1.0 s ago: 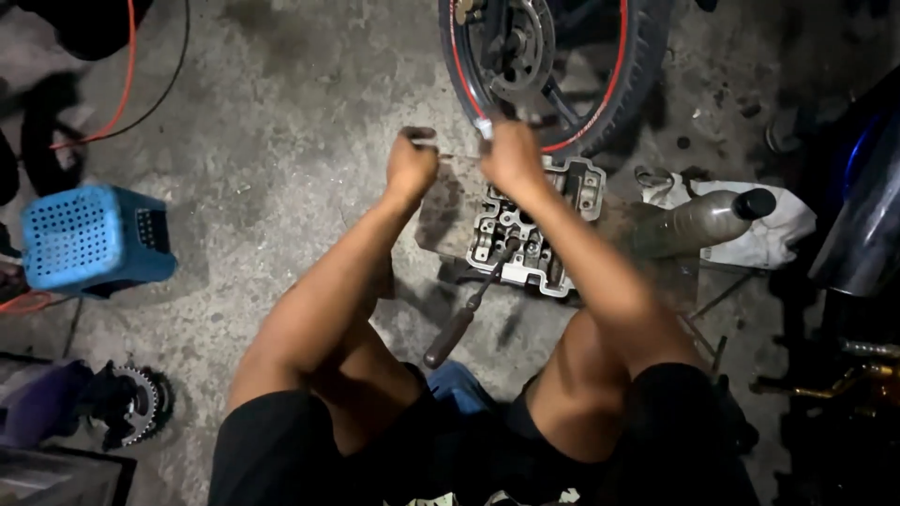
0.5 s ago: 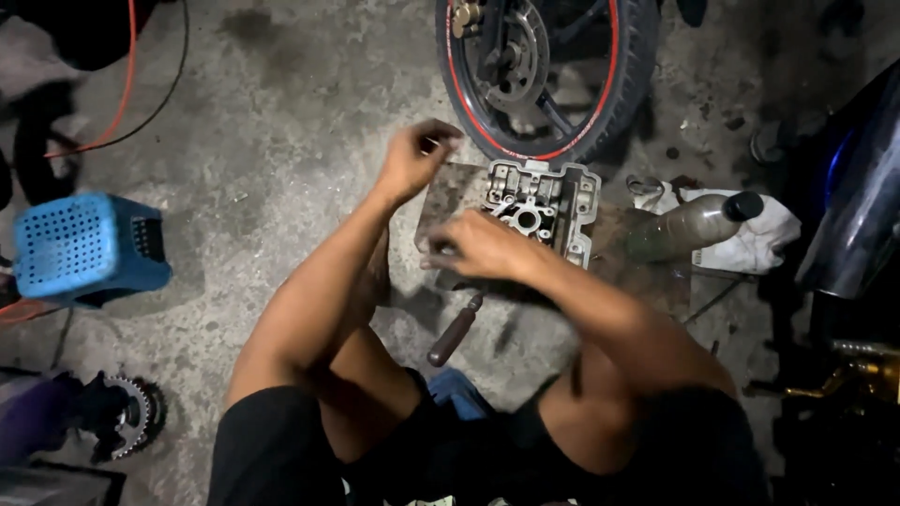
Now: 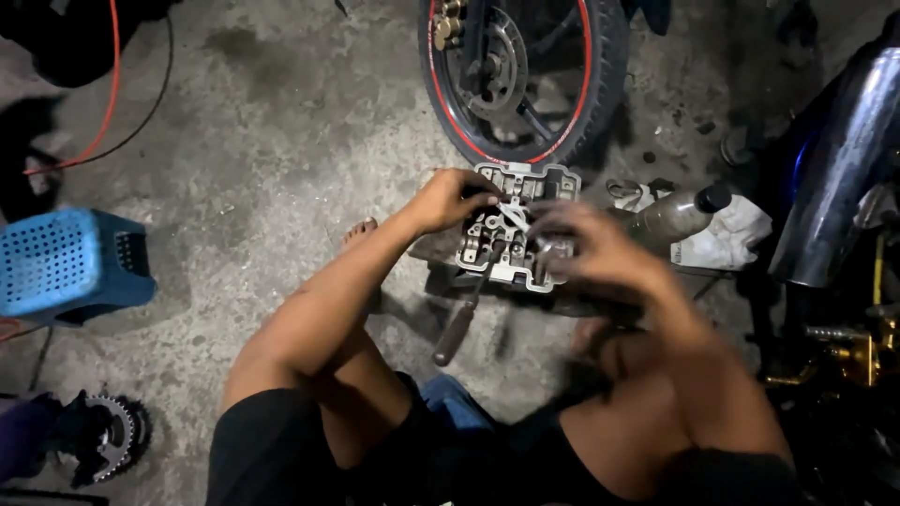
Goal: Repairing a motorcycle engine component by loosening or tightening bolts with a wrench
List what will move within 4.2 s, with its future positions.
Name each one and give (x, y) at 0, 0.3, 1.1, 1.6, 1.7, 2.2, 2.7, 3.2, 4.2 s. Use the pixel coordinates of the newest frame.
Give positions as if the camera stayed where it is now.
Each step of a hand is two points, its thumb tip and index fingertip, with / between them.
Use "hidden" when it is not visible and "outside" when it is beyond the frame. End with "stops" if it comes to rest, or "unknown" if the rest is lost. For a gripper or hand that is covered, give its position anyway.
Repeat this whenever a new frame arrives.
small silver wrench: (513, 214) (540, 187) (429, 174) hidden hidden hidden hidden hidden (534, 178)
left hand: (500, 200)/(504, 193) (499, 199)/(499, 191) (472, 212)/(446, 197) (416, 166)/(417, 161) (434, 174)/(438, 163) (479, 206)/(493, 190) (487, 201)/(508, 191) (499, 216)/(506, 187) (511, 180)/(523, 140)
right hand: (540, 269)/(534, 230) (576, 185)/(581, 166) (434, 172)/(427, 170) (422, 242)/(418, 238) (438, 261)/(430, 256) (477, 235)/(473, 225) (575, 166)/(579, 156) (563, 166)/(566, 157) (549, 179)/(558, 164)

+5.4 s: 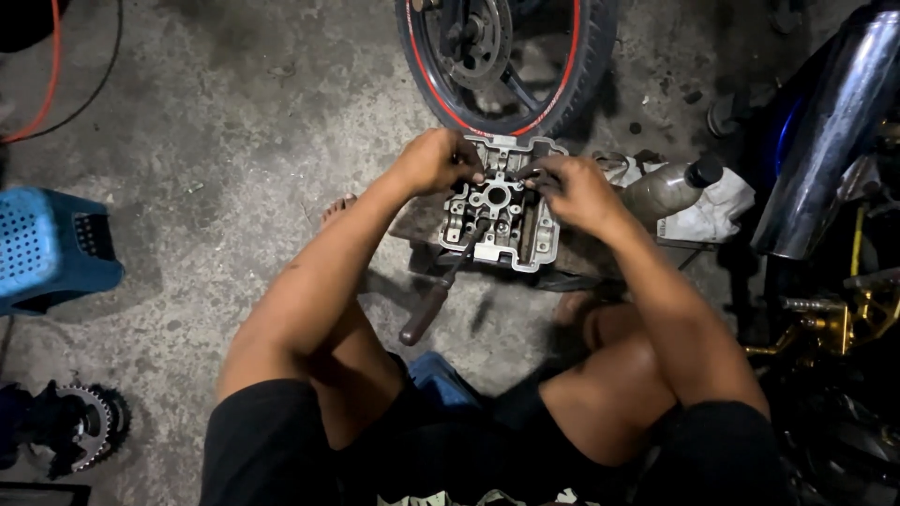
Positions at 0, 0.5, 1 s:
left hand: (483, 179)/(479, 167) (486, 143)/(470, 156) (501, 171)/(507, 152)
right hand: (537, 191)/(527, 172) (535, 198)/(521, 187) (523, 202)/(524, 186)

